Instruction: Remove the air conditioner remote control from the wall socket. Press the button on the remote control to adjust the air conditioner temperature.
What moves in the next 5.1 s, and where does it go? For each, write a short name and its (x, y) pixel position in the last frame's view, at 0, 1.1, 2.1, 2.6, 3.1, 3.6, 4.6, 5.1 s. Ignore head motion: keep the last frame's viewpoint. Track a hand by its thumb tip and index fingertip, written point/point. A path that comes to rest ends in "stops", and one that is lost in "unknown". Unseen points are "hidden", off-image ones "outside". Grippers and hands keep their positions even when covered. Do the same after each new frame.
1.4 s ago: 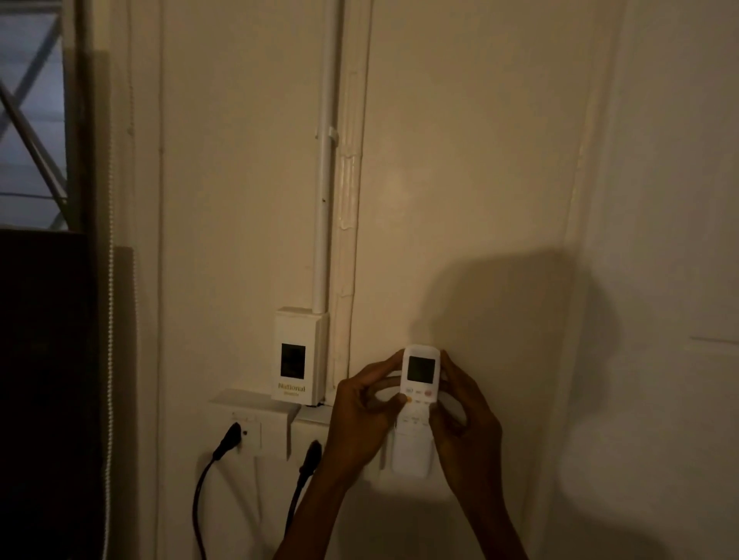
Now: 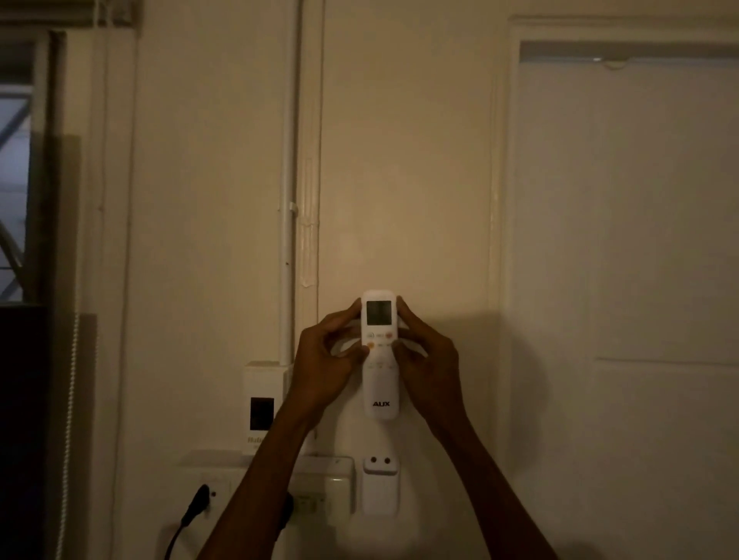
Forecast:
white AUX remote control: (381, 356) (286, 436) hidden hidden hidden hidden hidden hidden
left hand: (370, 347)/(360, 301) (277, 384)/(272, 235) unknown
right hand: (389, 340)/(400, 303) (318, 377)/(356, 249) unknown

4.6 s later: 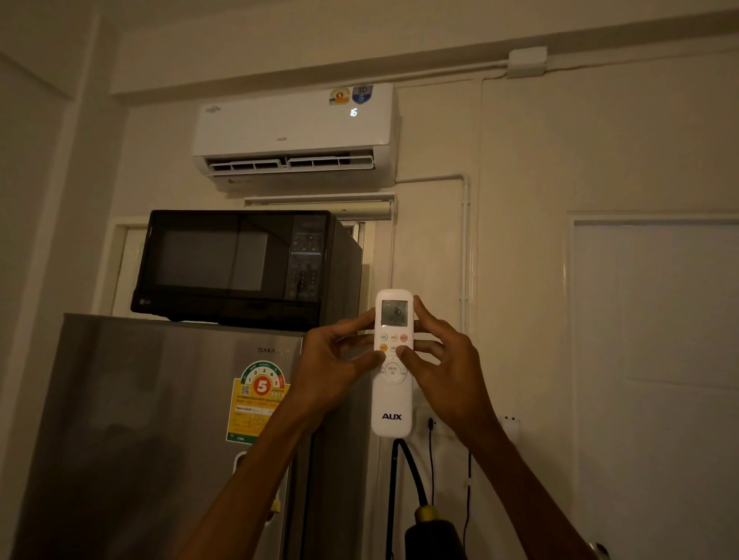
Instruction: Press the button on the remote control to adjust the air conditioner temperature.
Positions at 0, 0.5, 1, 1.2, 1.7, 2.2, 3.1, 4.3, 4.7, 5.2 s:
white AUX remote control: (393, 364) (407, 367) (415, 371) (418, 371) (416, 378) (417, 382) (415, 380) (384, 374) (370, 370) (363, 370)
left hand: (381, 356)/(376, 311) (393, 357)/(389, 312) (399, 363)/(389, 311) (401, 364)/(389, 305) (401, 368)/(394, 310) (402, 370)/(396, 311) (398, 370)/(393, 311) (367, 371)/(365, 305) (352, 369)/(355, 303) (346, 369)/(347, 302)
right hand: (397, 346)/(418, 298) (410, 347)/(431, 297) (418, 353)/(435, 301) (420, 352)/(438, 303) (420, 361)/(436, 307) (421, 364)/(436, 310) (413, 374)/(432, 310) (390, 356)/(404, 301) (377, 349)/(391, 302) (370, 342)/(384, 295)

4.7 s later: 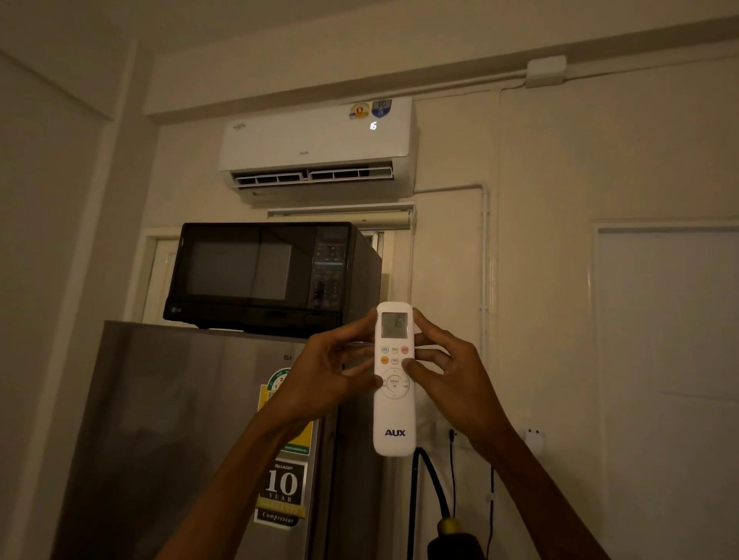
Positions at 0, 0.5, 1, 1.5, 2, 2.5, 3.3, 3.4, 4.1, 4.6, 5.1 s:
white AUX remote control: (395, 379) (388, 379) (385, 376) (382, 378) (383, 378) (383, 377) (389, 373) (392, 373) (393, 329) (394, 268) (407, 259)
left hand: (377, 377)/(380, 313) (372, 377)/(373, 312) (369, 373)/(370, 308) (366, 374)/(368, 307) (367, 374)/(369, 306) (366, 375)/(367, 306) (373, 369)/(375, 303) (375, 371)/(375, 304) (375, 330)/(377, 265) (374, 271)/(372, 190) (384, 266)/(387, 175)
right hand: (402, 359)/(415, 313) (395, 352)/(409, 306) (384, 359)/(406, 304) (378, 372)/(401, 310) (380, 372)/(402, 306) (379, 372)/(400, 307) (386, 366)/(407, 305) (388, 367)/(410, 306) (390, 327)/(409, 264) (391, 269)/(414, 190) (406, 263)/(431, 172)

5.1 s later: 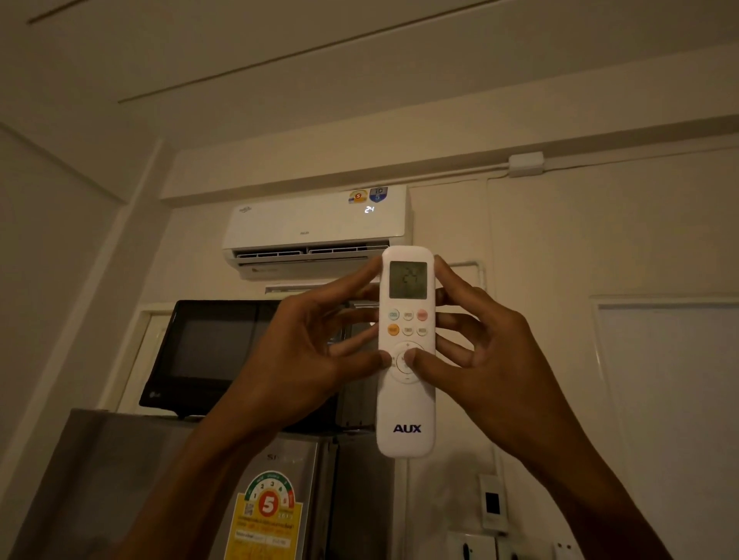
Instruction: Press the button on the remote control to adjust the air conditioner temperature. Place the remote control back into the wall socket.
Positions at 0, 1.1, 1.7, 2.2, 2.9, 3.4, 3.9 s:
white AUX remote control: (406, 351) (498, 381) (550, 407) (575, 427) (566, 451) (565, 482) (565, 506)
left hand: (381, 358)/(384, 262) (473, 383)/(473, 317) (530, 410)/(528, 354) (558, 429)/(554, 380) (559, 454)/(548, 415) (560, 483)/(549, 445) (558, 501)/(548, 465)
right hand: (406, 356)/(429, 259) (495, 381)/(516, 320) (548, 406)/(560, 354) (571, 426)/(586, 384) (564, 450)/(571, 415) (562, 482)/(569, 451) (562, 503)/(569, 473)

